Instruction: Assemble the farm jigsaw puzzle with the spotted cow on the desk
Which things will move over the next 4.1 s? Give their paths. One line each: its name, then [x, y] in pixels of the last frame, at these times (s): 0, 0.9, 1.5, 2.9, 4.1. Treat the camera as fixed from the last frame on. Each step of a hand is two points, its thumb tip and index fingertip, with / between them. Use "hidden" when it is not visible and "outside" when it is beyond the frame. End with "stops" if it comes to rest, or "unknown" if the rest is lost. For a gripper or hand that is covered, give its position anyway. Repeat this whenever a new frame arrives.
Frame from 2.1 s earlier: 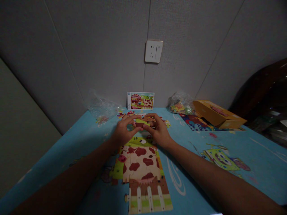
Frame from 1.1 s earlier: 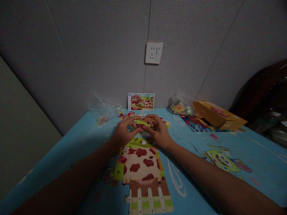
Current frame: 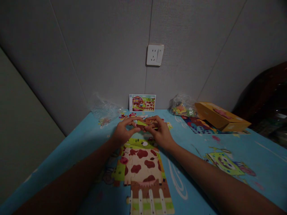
left hand: [139, 129]/[140, 119] [138, 125]/[137, 124] stops
right hand: [146, 126]/[147, 121] [149, 123]/[148, 121] [150, 123]/[148, 121] stops

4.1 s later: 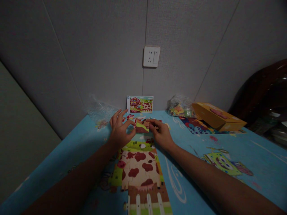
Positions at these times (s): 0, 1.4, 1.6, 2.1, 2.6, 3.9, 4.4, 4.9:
right hand: [149, 125]/[145, 122] [149, 125]/[145, 121] [148, 125]/[145, 121] [143, 130]/[143, 119] [146, 130]/[143, 118] [149, 127]/[146, 117] [149, 128]/[146, 118] [145, 130]/[143, 120]

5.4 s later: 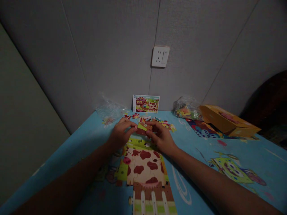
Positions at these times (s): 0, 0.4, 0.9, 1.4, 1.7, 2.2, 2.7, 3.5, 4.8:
brown and lime-green puzzle piece: [142, 128] [136, 128] [122, 125] [121, 125] [136, 139] [138, 136] [118, 155] [116, 156] [134, 142]
left hand: [136, 128]/[137, 129] [134, 124]/[134, 124] [123, 121]/[126, 123] [119, 121]/[121, 121] [136, 132]/[133, 132] [136, 138]/[135, 133] [120, 155]/[118, 154] [117, 153]/[114, 152] [137, 151]/[141, 136]
right hand: [146, 132]/[145, 126] [142, 135]/[142, 132] [147, 131]/[145, 132] [147, 131]/[145, 133] [137, 146]/[142, 152] [139, 141]/[146, 151] [140, 141]/[147, 152] [139, 141]/[147, 152] [140, 142]/[145, 149]

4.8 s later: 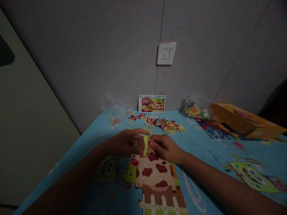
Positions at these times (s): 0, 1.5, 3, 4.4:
brown and lime-green puzzle piece: [142, 144] [129, 180] [154, 129] hidden
left hand: [145, 154]/[148, 137] [126, 181]/[121, 177] [149, 125]/[152, 122] [153, 127]/[152, 117]
right hand: [148, 143]/[152, 151] [154, 142]/[149, 145] [161, 125]/[161, 127] [161, 128]/[158, 117]

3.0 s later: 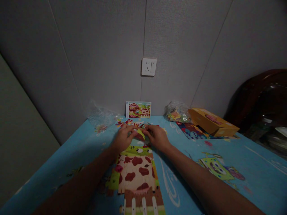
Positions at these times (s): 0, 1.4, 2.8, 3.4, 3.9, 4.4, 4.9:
blue and red puzzle piece: hidden [139, 127] [140, 126] [128, 122] [131, 126] [122, 127] hidden
red puzzle piece with white stripes: hidden hidden [138, 142] [137, 149] [143, 136] hidden hidden
red barn roof puzzle piece: hidden hidden hidden [150, 131] [150, 131] [150, 130] [142, 129]
left hand: [134, 131]/[137, 128] [137, 132]/[137, 122] [137, 130]/[136, 130] [127, 124]/[124, 124] [133, 129]/[132, 129] [124, 127]/[122, 128] [140, 134]/[140, 128]
right hand: [145, 130]/[146, 132] [145, 133]/[142, 122] [146, 130]/[146, 129] [134, 153]/[139, 140] [141, 138]/[142, 135] [151, 133]/[155, 128] [145, 130]/[146, 129]

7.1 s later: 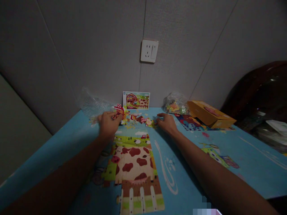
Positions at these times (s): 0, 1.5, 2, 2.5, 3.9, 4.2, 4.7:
red barn roof puzzle piece: [119, 111] [126, 118] hidden hidden hidden hidden hidden
brown puzzle piece with white fence: [151, 122] [156, 120] [142, 124] [137, 122] stops
left hand: [121, 115]/[120, 118] [130, 123]/[126, 110] [134, 121]/[136, 117] [138, 127]/[140, 116] [137, 127]/[137, 118] stops
right hand: [157, 119]/[156, 116] [154, 121]/[156, 121] [137, 126]/[139, 125] [140, 122]/[144, 131] [143, 122]/[141, 119] stops

